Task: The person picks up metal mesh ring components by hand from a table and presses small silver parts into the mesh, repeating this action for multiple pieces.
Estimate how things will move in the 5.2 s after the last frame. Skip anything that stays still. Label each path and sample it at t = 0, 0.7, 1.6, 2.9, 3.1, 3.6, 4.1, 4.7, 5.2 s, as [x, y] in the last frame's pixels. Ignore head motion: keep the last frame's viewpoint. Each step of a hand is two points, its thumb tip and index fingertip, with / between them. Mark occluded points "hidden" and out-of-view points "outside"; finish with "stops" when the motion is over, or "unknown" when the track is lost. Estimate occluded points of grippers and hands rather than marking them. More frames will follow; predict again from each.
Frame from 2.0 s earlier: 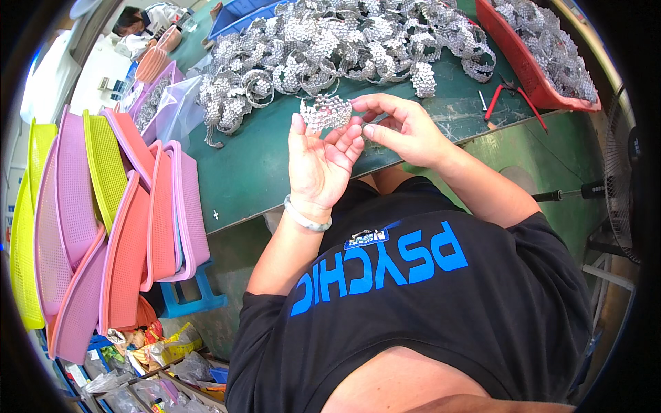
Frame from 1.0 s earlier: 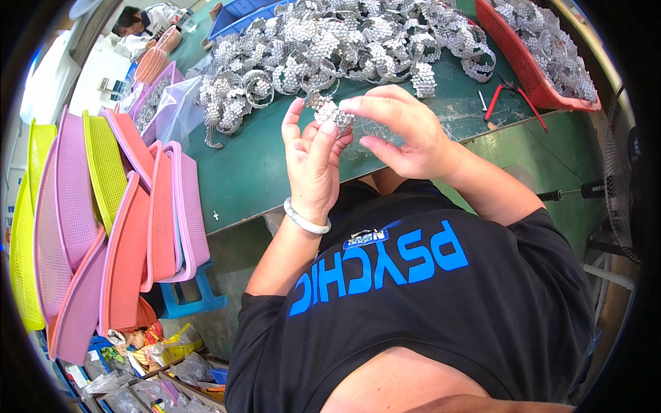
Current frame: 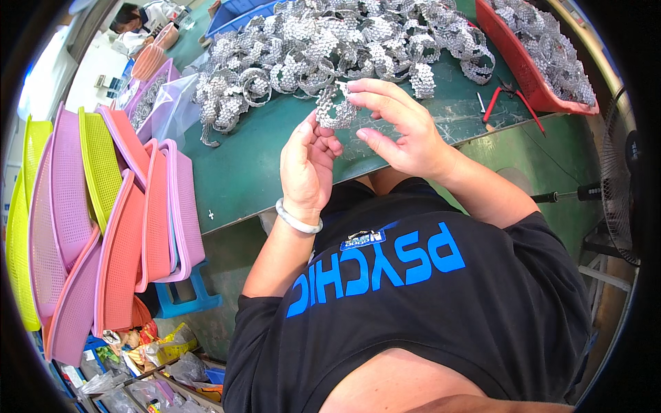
silver mesh cuff ring: [335, 106] [337, 105] [354, 96] [358, 99] [367, 97] [548, 22] [578, 81] hidden hidden
silver mesh cuff ring: [421, 81] [421, 81] [421, 81] [421, 81] [421, 81] [421, 81] [421, 81] [421, 81] [401, 83]
left hand: [302, 123]/[322, 108] [316, 133]/[324, 111] [326, 141]/[328, 113] [342, 155]/[347, 125] [346, 156]/[350, 127] [329, 159]/[333, 138] [326, 161]/[332, 145] [331, 163]/[338, 149] [344, 144]/[345, 121]
right hand: [366, 133]/[355, 97] [367, 131]/[353, 96] [370, 106]/[368, 78] [383, 98]/[363, 84] [389, 100]/[369, 82] [542, 32]/[556, 8] [579, 71]/[586, 60] [420, 98]/[428, 60] [424, 88]/[405, 60]

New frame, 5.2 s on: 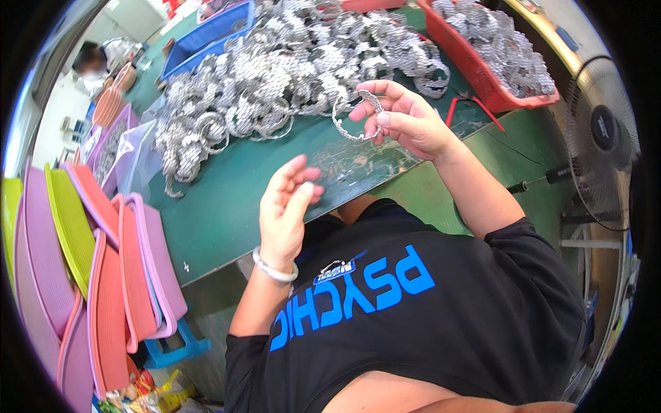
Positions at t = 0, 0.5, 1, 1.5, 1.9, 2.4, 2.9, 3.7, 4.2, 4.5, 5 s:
silver mesh cuff ring: [357, 115] [314, 149] [308, 148] [303, 156] [302, 159] [300, 162] [297, 164] [303, 164] [303, 165] [303, 165] [298, 164]
left hand: [306, 185]/[305, 160] [313, 174]/[316, 163] [320, 175]/[319, 161] [327, 173]/[320, 157] [327, 171]/[319, 153] [329, 173]/[323, 155] [323, 175]/[320, 160] [329, 176]/[326, 161] [329, 177]/[326, 161] [328, 177]/[325, 162] [321, 177]/[319, 164]
right hand: [380, 116]/[359, 89] [329, 144]/[300, 121] [323, 139]/[298, 121] [312, 138]/[285, 128] [307, 138]/[283, 132] [300, 142]/[276, 139] [294, 143]/[271, 142] [301, 147]/[279, 144] stops

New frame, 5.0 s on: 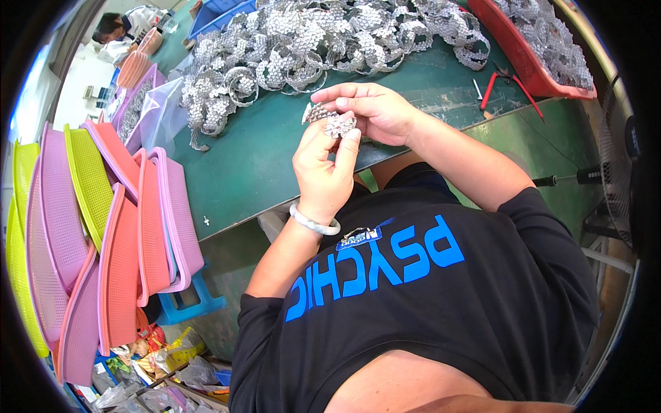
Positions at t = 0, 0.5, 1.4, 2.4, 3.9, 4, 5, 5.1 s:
silver mesh cuff ring: [329, 119] [318, 118] [314, 116] [315, 113] [304, 111] stops
left hand: [352, 133]/[352, 119] [315, 125]/[326, 115] [289, 123]/[308, 109] [282, 118]/[313, 110] [272, 124]/[301, 112] [274, 123]/[303, 112] [288, 123]/[312, 112] [285, 124]/[310, 110]

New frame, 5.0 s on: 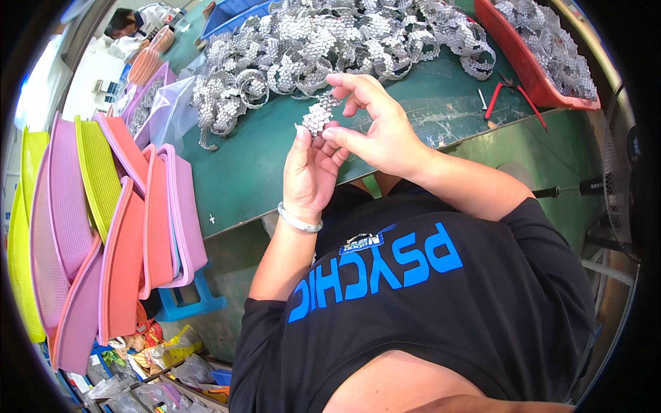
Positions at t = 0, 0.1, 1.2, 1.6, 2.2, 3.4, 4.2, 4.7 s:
silver mesh cuff ring: [318, 115] [317, 115] [321, 130] [330, 107] [327, 99] [311, 98] [309, 112] [295, 130]
left hand: [297, 127]/[320, 117] [293, 127]/[318, 115] [305, 114]/[319, 118] [304, 118]/[297, 101] [315, 120]/[294, 100] [295, 120]/[299, 106] [286, 129]/[319, 113] [257, 147]/[311, 104]
right hand: [332, 132]/[330, 82] [334, 133]/[328, 81] [336, 136]/[319, 90] [337, 114]/[331, 71] [342, 119]/[345, 68] [347, 147]/[334, 112] [339, 174]/[318, 157] [347, 162]/[334, 140]

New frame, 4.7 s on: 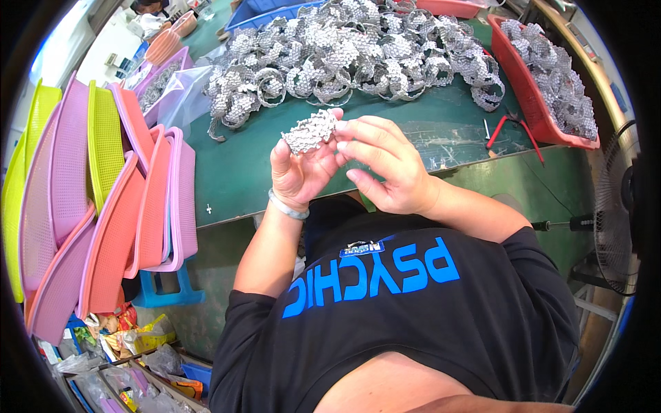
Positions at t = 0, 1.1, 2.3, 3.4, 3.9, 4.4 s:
silver mesh cuff ring: [311, 132] [309, 130] [312, 127] [315, 134] [321, 140] [327, 138]
left hand: [272, 142]/[328, 110] [271, 133]/[324, 110] [291, 136]/[312, 112] [323, 160]/[298, 102] [337, 167]/[310, 110] [341, 162]/[315, 108]
right hand: [355, 170]/[348, 147] [348, 179]/[339, 162] [353, 135]/[344, 122] [350, 139]/[344, 116] [359, 139]/[350, 114] [364, 138]/[355, 110]

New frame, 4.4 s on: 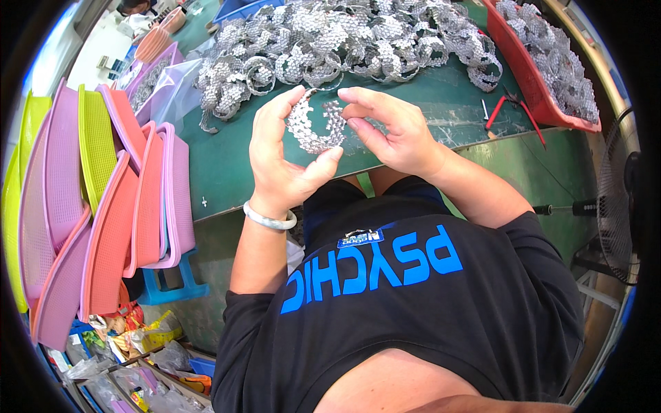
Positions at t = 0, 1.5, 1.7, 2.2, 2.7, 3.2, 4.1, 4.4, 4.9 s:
silver mesh cuff ring: [316, 123] [326, 114] [335, 118] [546, 24] [517, 15] hidden hidden hidden hidden
silver mesh cuff ring: hidden hidden hidden [465, 51] [465, 51] [465, 51] [456, 19] outside outside
left hand: [333, 147]/[301, 93] [291, 104]/[339, 109] [307, 103]/[353, 111] [317, 128]/[344, 128] [315, 142]/[331, 136] [312, 144]/[326, 136] [316, 146]/[328, 136] [317, 147]/[329, 137] [324, 139]/[336, 130]
right hand: [355, 122]/[344, 93] [357, 123]/[344, 89] [356, 128]/[344, 97] [556, 39]/[558, 21] [528, 16]/[524, 10] [475, 56]/[461, 20] [461, 8]/outside outside outside

